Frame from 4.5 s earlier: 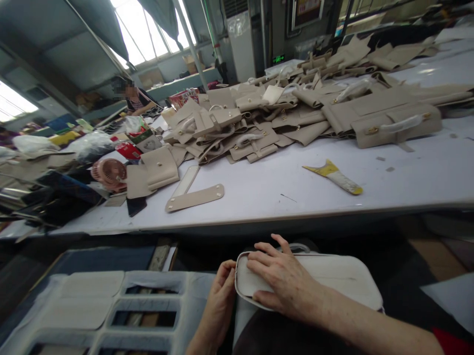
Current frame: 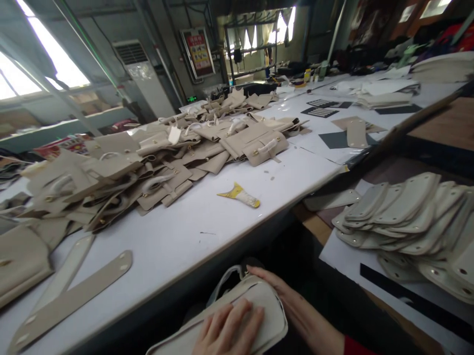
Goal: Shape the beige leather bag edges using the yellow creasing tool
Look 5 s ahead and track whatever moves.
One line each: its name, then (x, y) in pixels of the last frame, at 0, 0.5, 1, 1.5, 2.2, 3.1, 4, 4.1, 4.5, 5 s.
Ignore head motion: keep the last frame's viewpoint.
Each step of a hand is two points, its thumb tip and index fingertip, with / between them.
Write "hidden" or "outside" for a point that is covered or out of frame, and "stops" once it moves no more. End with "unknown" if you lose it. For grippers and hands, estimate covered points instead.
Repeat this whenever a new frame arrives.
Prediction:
beige leather bag: (221, 323) (221, 318) (217, 324) (208, 350) (208, 354) (204, 350) (220, 344) (221, 342) (225, 335) (223, 337)
left hand: outside/(261, 311) outside/(260, 303) outside/(260, 304) outside/(257, 309) outside/(259, 312) (259, 341)/(258, 329) (244, 300)/(260, 285) (249, 292)/(265, 278) (258, 284)/(271, 291) (255, 288)/(272, 294)

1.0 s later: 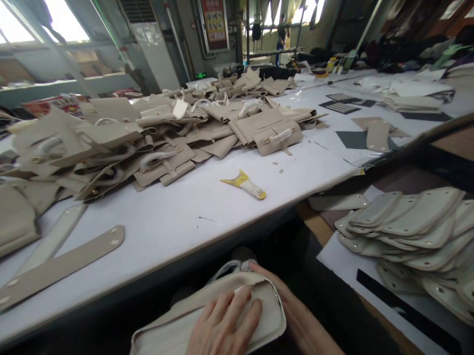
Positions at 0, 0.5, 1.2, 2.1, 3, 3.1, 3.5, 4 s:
beige leather bag: (211, 318) (199, 343) (199, 346) (195, 343) (213, 339) (214, 337) (219, 328) (216, 331)
left hand: outside/(259, 302) outside/(255, 306) outside/(257, 310) (257, 344)/(256, 329) (244, 297)/(263, 284) (250, 289)/(268, 277) (258, 281)/(271, 289) (255, 285)/(272, 293)
right hand: (272, 304)/(256, 276) (248, 294)/(240, 296) (234, 294)/(235, 290) (254, 291)/(270, 292) (265, 308)/(263, 318) (266, 308)/(266, 323) (271, 304)/(266, 318) (268, 304)/(261, 314)

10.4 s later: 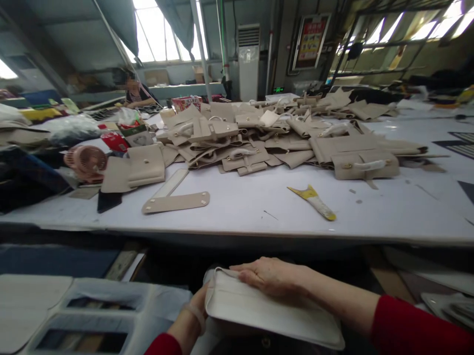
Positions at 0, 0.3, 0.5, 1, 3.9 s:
beige leather bag: (270, 311) (271, 307) (271, 304) (264, 302) (260, 306)
right hand: (239, 275)/(230, 270) (277, 284)/(261, 281) (299, 286)/(281, 283) (277, 282)/(271, 283) (320, 320)/(309, 325)

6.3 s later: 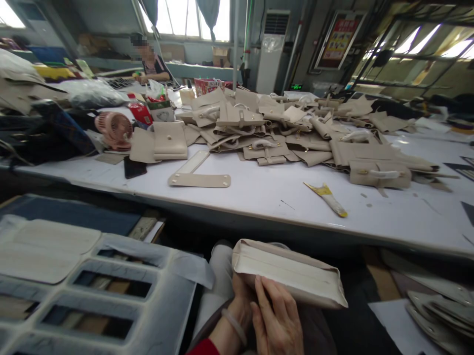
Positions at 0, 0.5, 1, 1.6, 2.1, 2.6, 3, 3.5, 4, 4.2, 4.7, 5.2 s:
beige leather bag: (287, 276) (286, 270) (283, 275) (309, 271) (309, 270) (314, 265) (304, 268) (301, 271) (298, 273) (297, 272) (293, 271) (290, 268)
yellow creasing tool: (327, 197) (327, 197) (327, 197) (327, 197) (327, 197) (327, 197) (326, 193) outside (348, 344) (344, 342) (336, 331) (317, 304)
right hand: (259, 306)/(257, 281) (252, 296)/(245, 273) (349, 322)/(342, 305) unknown

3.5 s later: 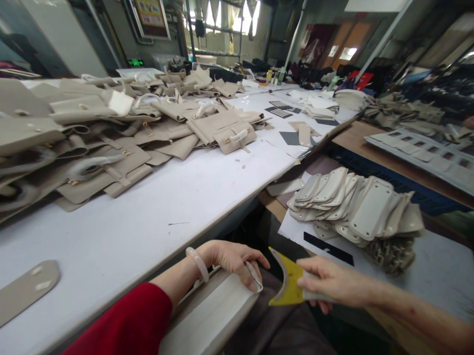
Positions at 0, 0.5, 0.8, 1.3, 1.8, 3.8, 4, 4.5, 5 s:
yellow creasing tool: (298, 285) (276, 311) (274, 311) (266, 310) (246, 305) (252, 247) (279, 247) (261, 247) (258, 250)
left hand: (254, 305)/(273, 275) (259, 299)/(267, 262) (258, 296)/(267, 260) (253, 293)/(265, 253) (255, 292)/(262, 238) (240, 265)/(231, 286) (241, 262)/(230, 285) (238, 264)/(234, 240) (239, 263)/(244, 250)
right hand: (294, 278)/(296, 285) (272, 300)/(274, 313) (270, 300)/(273, 314) (258, 296)/(263, 315) (243, 286)/(240, 316) (250, 246)/(256, 254) (270, 257)/(275, 261) (241, 240)/(252, 240) (234, 247)/(246, 244)

